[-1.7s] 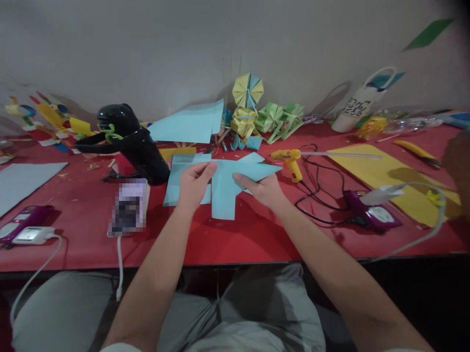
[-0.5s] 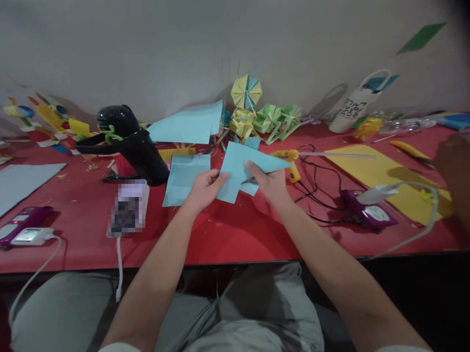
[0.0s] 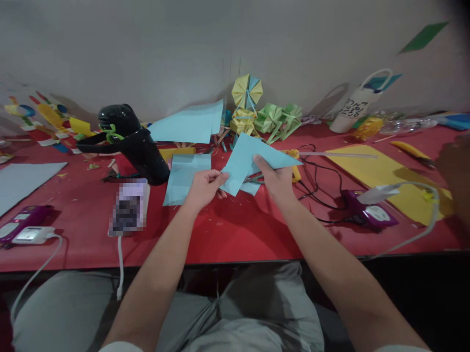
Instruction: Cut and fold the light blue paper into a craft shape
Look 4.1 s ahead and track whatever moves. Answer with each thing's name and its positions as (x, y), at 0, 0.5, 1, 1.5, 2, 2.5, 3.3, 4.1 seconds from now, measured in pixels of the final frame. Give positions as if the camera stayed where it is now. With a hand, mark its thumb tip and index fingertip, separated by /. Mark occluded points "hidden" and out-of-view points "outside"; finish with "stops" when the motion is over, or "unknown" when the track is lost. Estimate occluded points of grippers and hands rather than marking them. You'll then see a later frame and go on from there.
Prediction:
light blue folded paper: (250, 158) (251, 156) (232, 161) (234, 189) (249, 209) (242, 208) (226, 192) (245, 202)
left hand: (232, 174)/(227, 183) (224, 171)/(221, 177) (205, 166)/(205, 166) (208, 173)/(212, 173) (227, 183)/(232, 183) (222, 182)/(224, 185) (202, 175)/(204, 176) (227, 183)/(230, 183)
right hand: (256, 156)/(258, 159) (256, 156)/(258, 158) (266, 149)/(251, 153) (241, 173)/(240, 167) (235, 185)/(232, 186) (238, 187)/(237, 189) (248, 179)/(249, 181) (237, 184)/(232, 186)

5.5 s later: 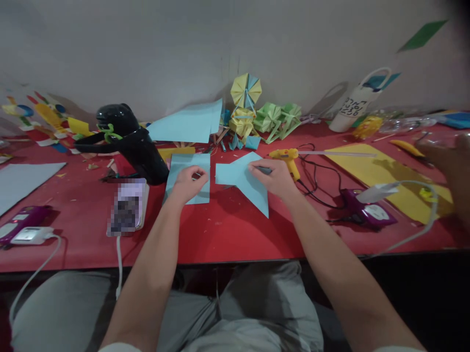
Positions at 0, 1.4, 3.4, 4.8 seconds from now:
light blue folded paper: (248, 182) (239, 214) (240, 205) (227, 194)
left hand: (208, 175)/(207, 177) (228, 181)/(228, 184) (219, 185)/(220, 185) (223, 180)/(227, 163)
right hand: (250, 169)/(246, 171) (238, 188)/(241, 191) unknown

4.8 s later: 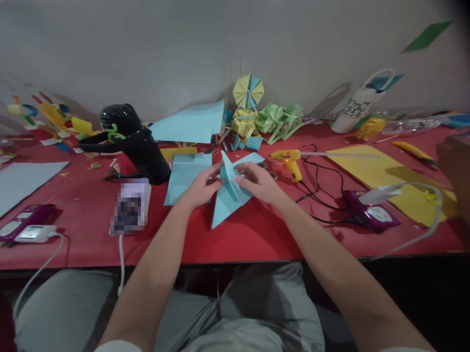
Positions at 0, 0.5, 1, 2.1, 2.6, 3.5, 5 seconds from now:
light blue folded paper: (228, 195) (232, 196) (233, 207) (235, 219) (233, 218) (234, 208) (234, 206)
left hand: (225, 180)/(229, 163) (227, 197)/(231, 165) (229, 202)/(232, 196) (229, 201)/(235, 194) (227, 199)/(235, 194) (227, 196)/(232, 189) (228, 196)/(232, 189)
right hand: (236, 179)/(235, 171) (243, 175)/(247, 174) (244, 183)/(238, 177) (243, 190)/(245, 188) (243, 193)/(247, 190) (246, 183)/(248, 178) (248, 188)/(252, 185)

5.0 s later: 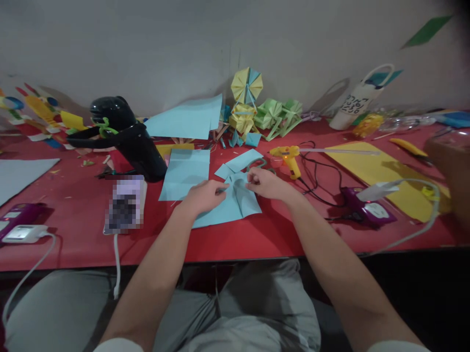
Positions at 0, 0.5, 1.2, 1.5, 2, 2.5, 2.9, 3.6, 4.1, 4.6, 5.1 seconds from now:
light blue folded paper: (232, 203) (232, 202) (231, 198) (231, 198) (230, 197) (230, 196) (229, 196) (228, 195) (229, 195) (229, 191) (227, 191)

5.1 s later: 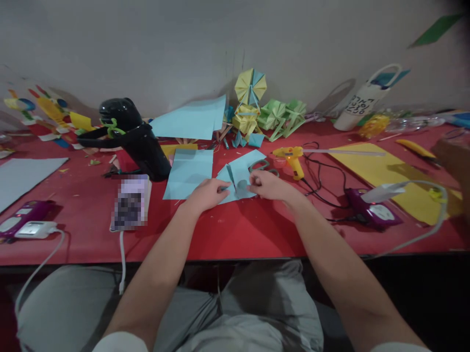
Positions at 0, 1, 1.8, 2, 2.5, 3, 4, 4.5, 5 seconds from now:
light blue folded paper: (230, 191) (227, 190) (225, 189) (232, 195) (233, 178) (229, 177) (226, 170) (218, 161) (202, 145)
gray-handled scissors: (261, 167) (261, 167) (261, 167) (261, 167) (261, 167) (256, 175) (254, 179) (252, 179) (256, 168)
small light blue paper offcut: hidden (245, 168) (246, 157) stops
left hand: (229, 192)/(231, 185) (228, 189)/(228, 182) (228, 181)/(218, 188) (235, 182)/(221, 191) (222, 172)/(217, 182) (219, 172)/(213, 182) (216, 169)/(211, 179) (208, 165)/(208, 169) (206, 162)/(203, 159)
right hand: (248, 188)/(253, 185) (249, 180)/(255, 174) (241, 174)/(243, 168) (238, 173)/(242, 177) (253, 167)/(250, 170) (258, 179)/(254, 175) (256, 186)/(257, 176) (254, 186)/(257, 182) (254, 171)/(253, 171)

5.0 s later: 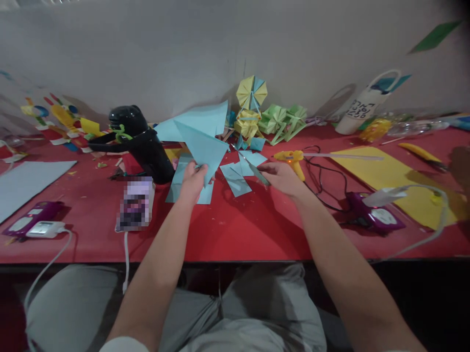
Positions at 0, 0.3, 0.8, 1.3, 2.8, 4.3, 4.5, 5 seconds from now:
gray-handled scissors: (256, 172) (265, 169) (253, 176) (254, 181) stops
right hand: (255, 174)/(254, 174) (251, 175)/(261, 169) (243, 181)/(256, 177) (244, 184)/(255, 187) stops

